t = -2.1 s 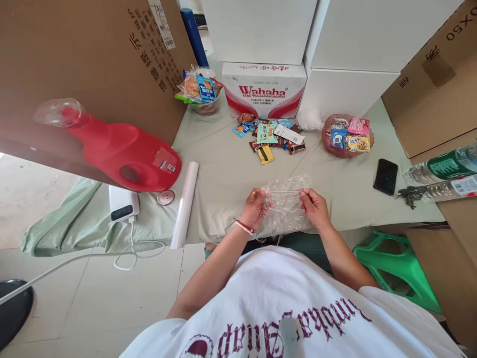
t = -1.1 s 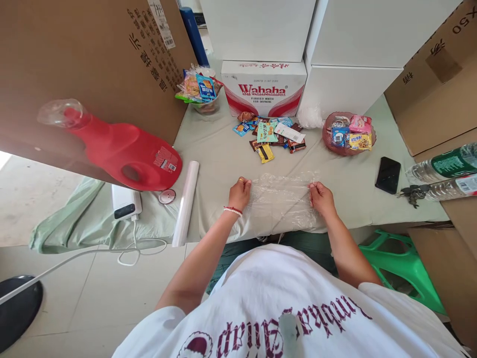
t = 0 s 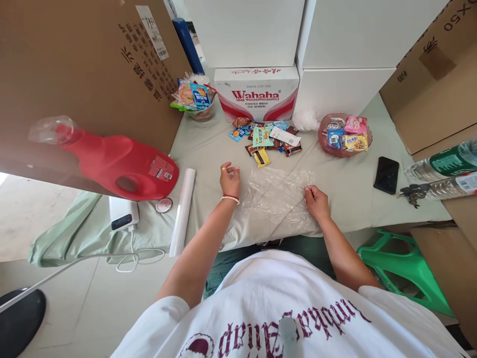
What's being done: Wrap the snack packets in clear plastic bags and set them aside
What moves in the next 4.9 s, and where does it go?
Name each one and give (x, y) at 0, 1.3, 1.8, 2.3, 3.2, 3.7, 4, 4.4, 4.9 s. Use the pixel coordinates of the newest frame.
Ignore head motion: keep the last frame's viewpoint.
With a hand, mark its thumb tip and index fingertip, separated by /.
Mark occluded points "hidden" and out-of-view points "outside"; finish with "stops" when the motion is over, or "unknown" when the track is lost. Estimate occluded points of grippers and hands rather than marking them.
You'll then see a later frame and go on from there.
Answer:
white snack packet: (285, 136) (285, 136) (280, 134) (264, 128) (270, 198) (274, 195) (271, 191) (269, 198) (280, 196)
mint green snack packet: (262, 136) (262, 136) (262, 136) (255, 136) (270, 187) (273, 199) (273, 200) (271, 187) (280, 187)
left hand: (238, 167)/(232, 162) (258, 199)/(253, 182) (259, 200)/(253, 182) (259, 200)/(253, 182) (259, 200)/(252, 182) (259, 200)/(252, 182) (259, 200)/(252, 182) (256, 198)/(252, 182) (239, 199)/(234, 189)
right hand: (305, 188)/(304, 195) (318, 219)/(308, 214) (284, 144)/(288, 134) (257, 138)/(271, 132) (281, 204)/(275, 189) (280, 202)/(277, 196) (279, 197)/(276, 190) (278, 206)/(270, 189) (286, 203)/(282, 184)

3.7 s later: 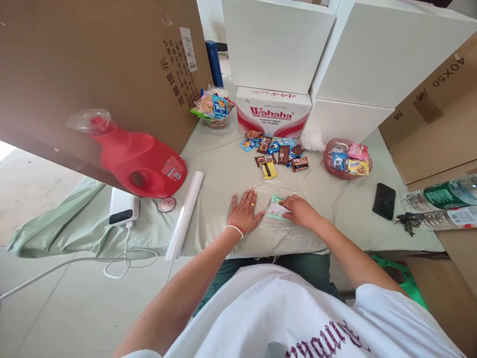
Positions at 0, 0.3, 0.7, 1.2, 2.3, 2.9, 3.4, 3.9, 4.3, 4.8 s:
white snack packet: (279, 208) (277, 203) (274, 210) (284, 209) (290, 204) (282, 201) (273, 206) (279, 208) stops
mint green snack packet: (277, 212) (278, 213) (276, 199) (284, 200) (293, 216) (288, 214) (277, 201) (277, 196) stops
left hand: (263, 211)/(258, 193) (263, 211)/(258, 192) (261, 209)/(257, 193) (244, 207)/(239, 197) (264, 211)/(263, 197) (266, 217)/(261, 198) (265, 217)/(261, 198) (246, 219)/(256, 212) (250, 232)/(257, 216) (249, 195)/(253, 196)
right hand: (284, 215)/(281, 209) (283, 210)/(281, 203) (281, 220)/(275, 202) (289, 218)/(286, 198) (293, 212)/(295, 203) (287, 210)/(288, 200) (275, 215)/(271, 198) (290, 237)/(287, 220) (297, 208)/(291, 208) (296, 196)/(295, 196)

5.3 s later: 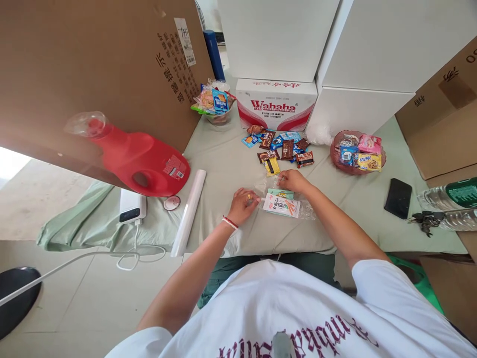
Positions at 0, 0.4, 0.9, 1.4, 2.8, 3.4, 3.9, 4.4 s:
clear plastic bag: (280, 201) (276, 202) (280, 204) (281, 205) (271, 198) (275, 210) (347, 154) hidden
white snack packet: (282, 206) (277, 206) (273, 207) (273, 207) (267, 201) (274, 210) (346, 155) hidden
mint green snack packet: (280, 194) (280, 194) (278, 196) (281, 197) (273, 192) (277, 211) (348, 152) hidden
left hand: (258, 199)/(259, 201) (258, 191)/(252, 182) (252, 195)/(259, 191) (256, 202)/(255, 197) (249, 224)/(258, 218) (271, 208)/(269, 202) (258, 209)/(253, 203) (236, 225)/(239, 220)
right hand: (277, 184)/(278, 181) (278, 199)/(270, 197) (275, 214)/(265, 209) (275, 214)/(265, 211) (268, 210)/(267, 197) (283, 202)/(276, 208) (350, 157)/(361, 145) (350, 126)/(347, 127)

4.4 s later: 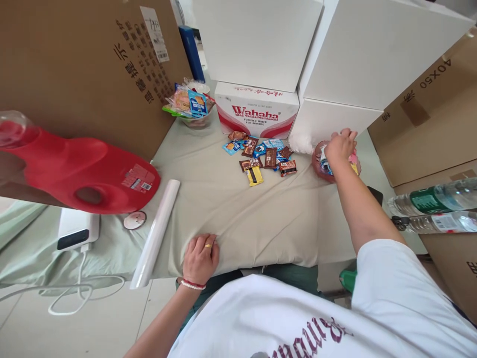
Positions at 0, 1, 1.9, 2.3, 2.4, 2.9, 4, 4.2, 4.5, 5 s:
clear plastic bag: hidden (279, 138) (278, 137) (263, 161) (268, 201) (268, 235) (261, 247) (259, 247) (265, 245) (258, 234)
left hand: (215, 243)/(218, 236) (213, 244)/(218, 239) (211, 242)/(216, 239) (212, 243)/(215, 241) (211, 244)/(216, 248) (268, 228)/(267, 225) (258, 231)/(254, 233) (253, 232)/(251, 235) (248, 230)/(245, 232) (242, 224)/(240, 230)
right hand: (330, 138)/(328, 139) (326, 138)/(324, 137) (287, 131)/(294, 127) (270, 159)/(274, 165) (277, 190)/(280, 196) (271, 241)/(268, 234) (267, 231)/(268, 225) (269, 227)/(270, 226) (286, 221)/(286, 219) (267, 224)/(270, 218)

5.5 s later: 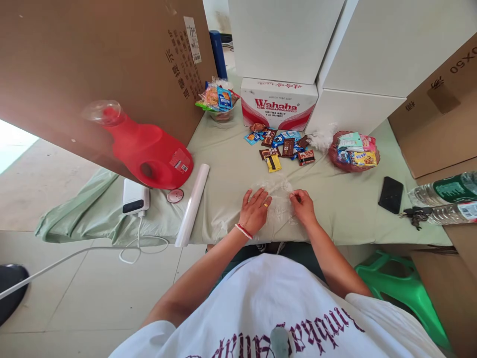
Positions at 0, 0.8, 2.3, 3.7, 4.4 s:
clear plastic bag: (277, 207) (284, 200) (276, 192) (287, 206) (271, 203)
left hand: (263, 205)/(270, 198) (262, 179)/(263, 183) (257, 194)/(252, 184) (275, 212)/(282, 208) (242, 179)/(240, 176)
right hand: (291, 194)/(292, 196) (306, 199)/(305, 202) (295, 202)/(294, 198) (262, 227)/(257, 224) (257, 230)/(248, 216)

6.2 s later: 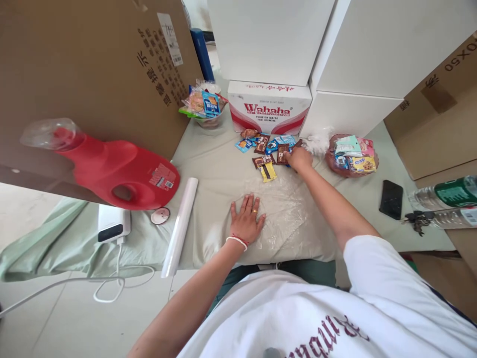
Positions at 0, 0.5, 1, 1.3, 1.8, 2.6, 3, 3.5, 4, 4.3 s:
dark brown snack packet: (283, 154) (291, 147) (299, 140) (297, 141) (320, 197) (275, 214) (272, 212) (272, 213) stops
left hand: (263, 215)/(260, 198) (263, 215)/(259, 199) (263, 215)/(259, 199) (263, 215)/(259, 199) (263, 214)/(259, 199) (261, 217)/(256, 201) (262, 217)/(257, 201) (256, 221)/(256, 206) (257, 221)/(254, 205) (254, 220)/(251, 205)

